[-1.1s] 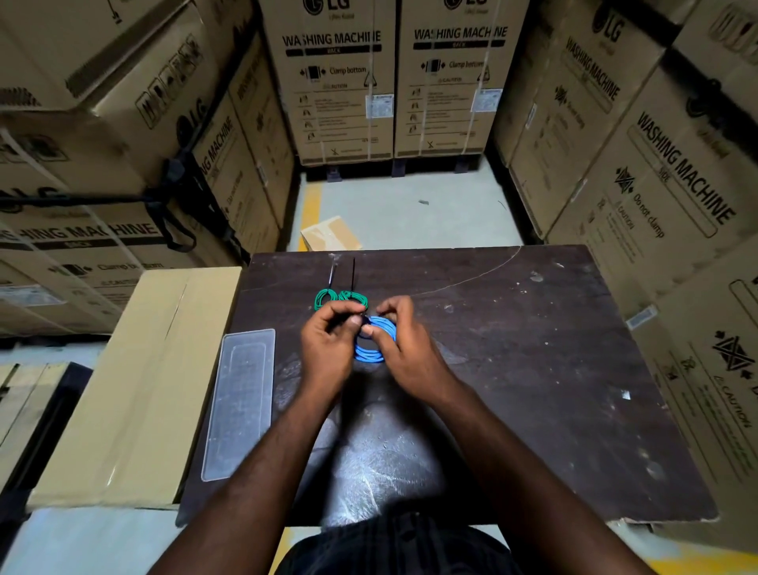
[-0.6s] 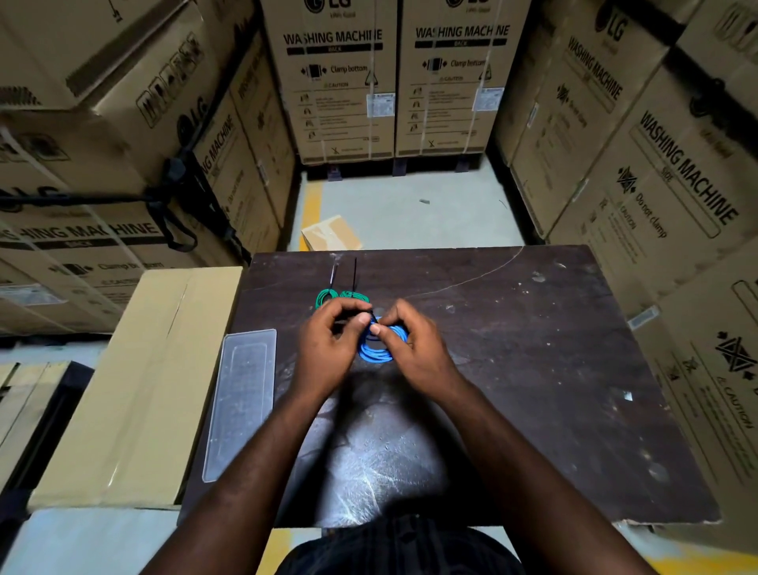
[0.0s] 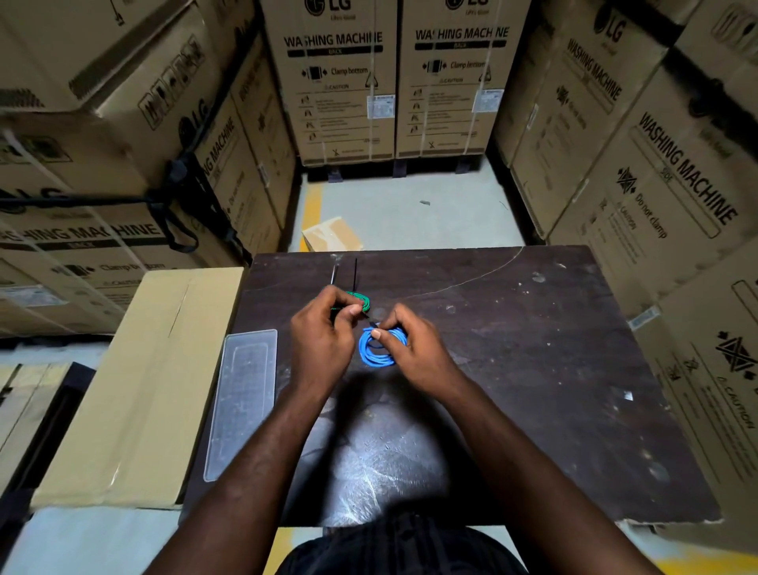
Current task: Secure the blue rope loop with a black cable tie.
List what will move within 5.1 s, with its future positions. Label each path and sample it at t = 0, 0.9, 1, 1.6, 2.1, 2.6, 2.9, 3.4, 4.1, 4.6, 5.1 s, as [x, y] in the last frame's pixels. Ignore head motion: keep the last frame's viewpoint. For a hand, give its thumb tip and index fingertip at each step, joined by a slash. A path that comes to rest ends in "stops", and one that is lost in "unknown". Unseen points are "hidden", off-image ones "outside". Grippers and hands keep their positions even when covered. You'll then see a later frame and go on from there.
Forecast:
blue rope coil: [381, 346] [391, 341] [393, 336] [385, 346] [392, 345] [395, 345] [397, 347] [398, 347] [377, 353] [401, 343] [398, 331]
black cable tie: [367, 318] [369, 308] [371, 306] [367, 298] [379, 313] [381, 315] [385, 317] [384, 303] [364, 314] [390, 282] [392, 280]
left hand: [350, 304]/[357, 306] [341, 277]/[347, 281] [348, 277]/[355, 281] [341, 263]/[347, 267] [363, 282]/[366, 288] [362, 280]/[365, 283] [367, 279]/[369, 282] [360, 258]/[358, 253] [349, 286]/[355, 278] [378, 293]/[372, 280] [386, 322]/[382, 321]
right hand: [376, 330]/[384, 332] [387, 324]/[398, 325] [388, 319]/[398, 320] [378, 324]/[377, 327] [388, 324]/[380, 322] [389, 326]/[383, 326] [391, 333]/[389, 334] [389, 324]/[385, 326] [367, 327]/[370, 342] [398, 314]/[397, 333] [395, 311]/[398, 313]

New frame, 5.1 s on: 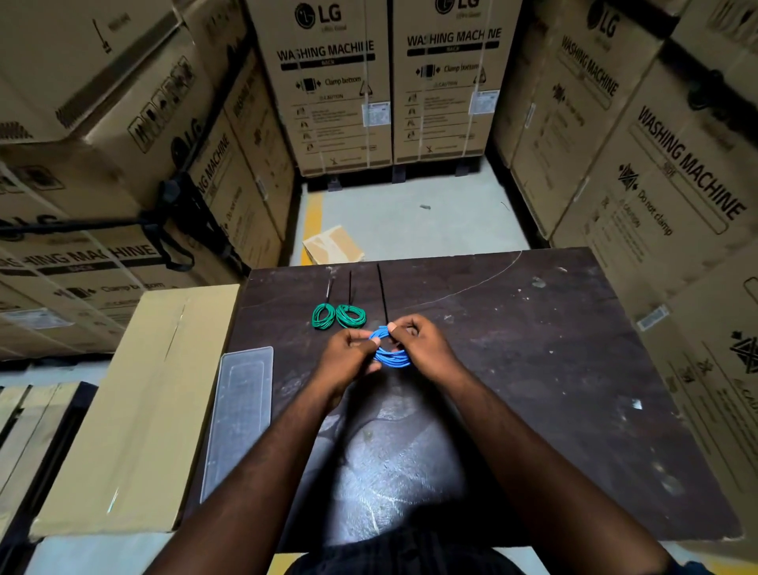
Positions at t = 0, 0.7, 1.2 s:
blue rope coil: [391, 347] [385, 335] [387, 313]
left hand: [377, 339]/[374, 338] [374, 332]/[372, 332] [382, 318]/[373, 309]
right hand: [387, 328]/[390, 329] [391, 339]/[399, 336] [387, 314]/[397, 312]

